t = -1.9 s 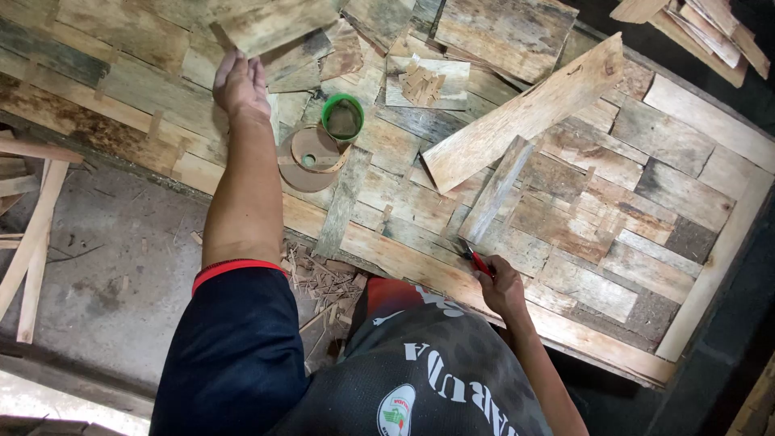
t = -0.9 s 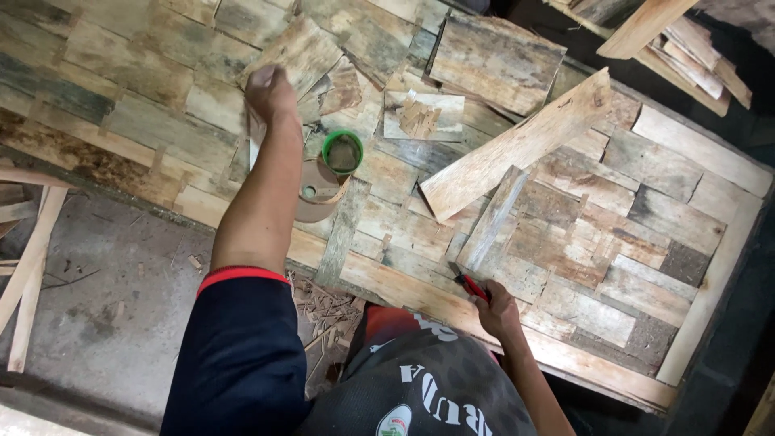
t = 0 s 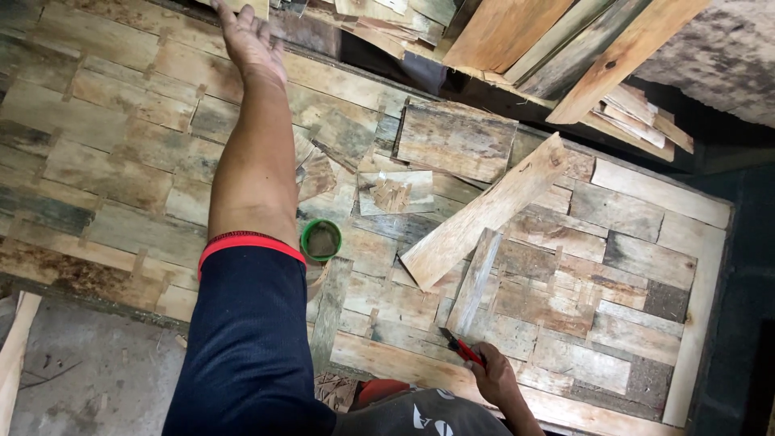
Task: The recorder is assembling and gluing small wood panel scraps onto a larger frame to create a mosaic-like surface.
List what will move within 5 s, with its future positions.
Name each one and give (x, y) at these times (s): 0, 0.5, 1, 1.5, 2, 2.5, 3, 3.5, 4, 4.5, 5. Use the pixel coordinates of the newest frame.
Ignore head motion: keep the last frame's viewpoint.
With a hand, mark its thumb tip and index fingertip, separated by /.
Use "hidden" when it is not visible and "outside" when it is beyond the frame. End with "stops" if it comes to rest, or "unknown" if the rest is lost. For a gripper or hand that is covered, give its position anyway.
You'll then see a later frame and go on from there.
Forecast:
red utility knife: (464, 349) (465, 349) (463, 351) (460, 354) (457, 351) (460, 355) (464, 350) (455, 349) (495, 343) (588, 346) (619, 362)
small pale rectangular veneer piece: (246, 6) (234, 8) (219, 11) (200, 15) (314, 115) (314, 115) (313, 108) (315, 90) (394, 199) (550, 319) (587, 326)
wide brown-streaked veneer piece: (300, 149) (300, 149) (300, 149) (300, 149) (280, 158) (257, 150) stops
right hand: (469, 362)/(474, 354) (468, 362)/(474, 356) (466, 364)/(472, 357) (465, 368)/(471, 360) (463, 366)/(469, 355) (463, 367)/(469, 359) (469, 364)/(475, 353) (463, 364)/(468, 356) (484, 351)/(491, 353) (571, 336)/(569, 319) (604, 354)/(602, 338)

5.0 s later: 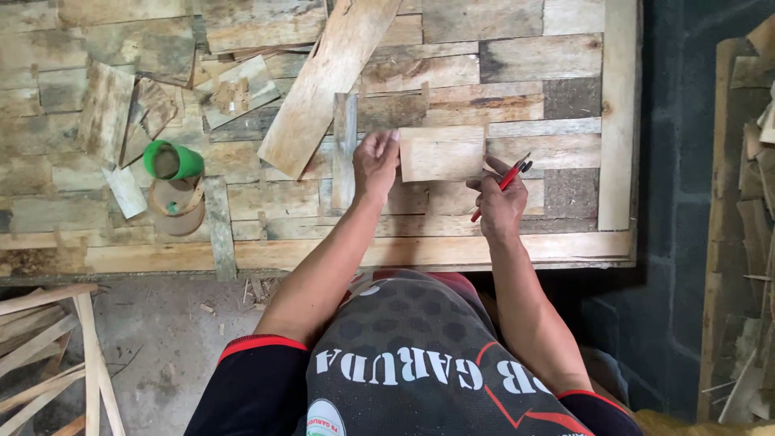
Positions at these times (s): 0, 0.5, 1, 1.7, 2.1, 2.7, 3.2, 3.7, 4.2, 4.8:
red utility knife: (509, 178) (548, 184) (568, 177) (582, 188) (615, 159) (596, 144) (593, 145) (596, 156) (596, 155) (610, 169)
small pale rectangular veneer piece: (442, 154) (496, 161) (521, 159) (546, 162) (578, 138) (561, 127) (555, 128) (559, 129) (544, 159) (579, 137)
left hand: (397, 137)/(395, 136) (451, 161)/(453, 154) (471, 163)/(487, 153) (494, 174)/(495, 164) (503, 179)/(503, 161) (496, 166)/(509, 145) (496, 167)/(507, 147) (522, 149)/(503, 132) (515, 155)/(509, 146) (520, 160)/(510, 153)
right hand: (486, 176)/(489, 159) (526, 178)/(527, 168) (541, 173)/(547, 161) (559, 179)/(571, 170) (591, 153)/(607, 145) (576, 141)/(589, 133) (571, 143)/(584, 136) (571, 150)/(579, 147) (569, 154)/(572, 150) (587, 163)/(600, 156)

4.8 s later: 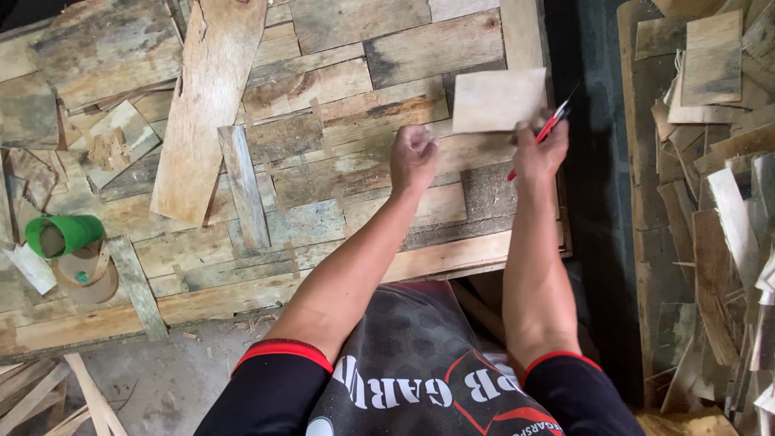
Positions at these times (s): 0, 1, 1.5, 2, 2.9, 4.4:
red utility knife: (549, 126) (532, 98) (531, 97) (531, 98) (541, 105) (379, 207)
small pale rectangular veneer piece: (499, 101) (480, 88) (478, 89) (478, 89) (489, 90) (316, 213)
left hand: (437, 141)/(426, 132) (427, 161)/(427, 113) (432, 152)/(440, 107) (432, 152)/(439, 107) (428, 156)/(424, 104) (285, 215)/(285, 206)
right hand: (519, 124)/(536, 110) (509, 102)/(523, 88) (509, 103)/(521, 90) (507, 103)/(520, 90) (517, 106)/(528, 92) (358, 211)/(364, 205)

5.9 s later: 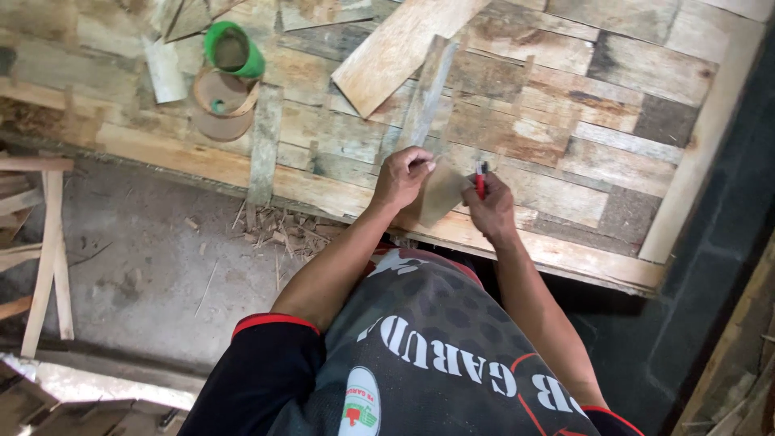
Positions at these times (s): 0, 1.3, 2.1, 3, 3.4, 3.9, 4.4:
red utility knife: (481, 182) (534, 150) (501, 180) (508, 179) (498, 185) stops
small pale rectangular veneer piece: (441, 193) (490, 122) stops
narrow gray-green wood strip: (264, 145) (289, 136) (473, 110) (507, 131) stops
left hand: (430, 162)/(428, 157) (311, 176)/(277, 161) (480, 155)/(452, 135) (483, 132)/(505, 123) (485, 134)/(506, 123) (479, 149)/(508, 121) (480, 148)/(509, 119)
right hand: (465, 188)/(467, 188) (514, 153)/(518, 143) (485, 178)/(485, 173) (497, 185)/(506, 181) (487, 195)/(508, 173) stops

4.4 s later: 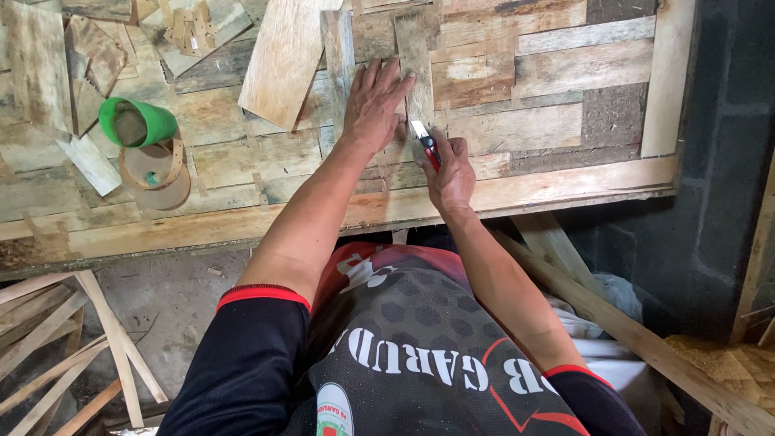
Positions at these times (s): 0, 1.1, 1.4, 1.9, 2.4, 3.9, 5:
red utility knife: (429, 148) (427, 150) (427, 151) (424, 150) (427, 149) (419, 89) (423, 133)
left hand: (395, 119)/(411, 76) (394, 120)/(409, 75) (401, 118)/(407, 76) (407, 119)/(408, 76) (412, 121)/(408, 78) (406, 102)/(411, 72) (408, 102)/(407, 73)
right hand: (419, 164)/(434, 130) (417, 165)/(431, 132) (416, 165)/(432, 131) (415, 167)/(431, 133) (414, 166)/(431, 136) (438, 117)/(428, 89) (437, 166)/(432, 132)

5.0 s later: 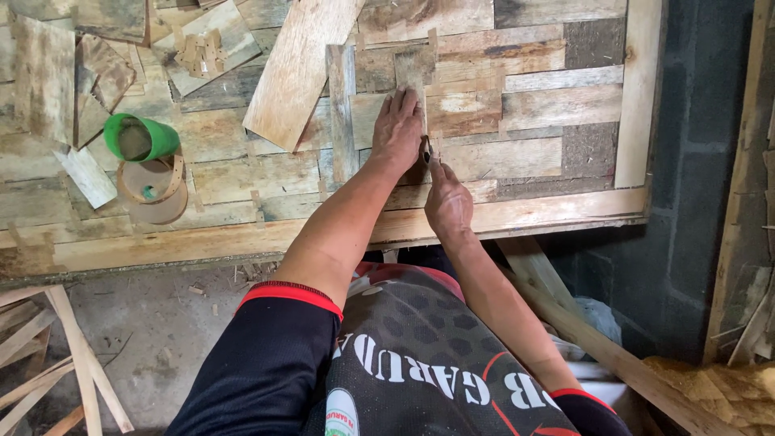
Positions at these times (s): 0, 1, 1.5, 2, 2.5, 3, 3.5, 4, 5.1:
red utility knife: (427, 154) (429, 109) (427, 110) (430, 138) (433, 158) (435, 157) (434, 111) (430, 107) (429, 143)
left hand: (414, 125)/(413, 99) (412, 121)/(416, 111) (411, 126)/(417, 108) (413, 123)/(419, 100) (418, 133)/(418, 107) (416, 127)/(419, 103) (417, 132)/(419, 112) (414, 130)/(420, 116) (412, 123)/(419, 101)
right hand: (440, 186)/(436, 153) (436, 129)/(434, 103) (438, 130)/(434, 104) (446, 161)/(434, 139) (445, 182)/(440, 157) (451, 179)/(444, 155) (443, 132)/(441, 104) (439, 129)/(434, 102) (446, 165)/(435, 145)

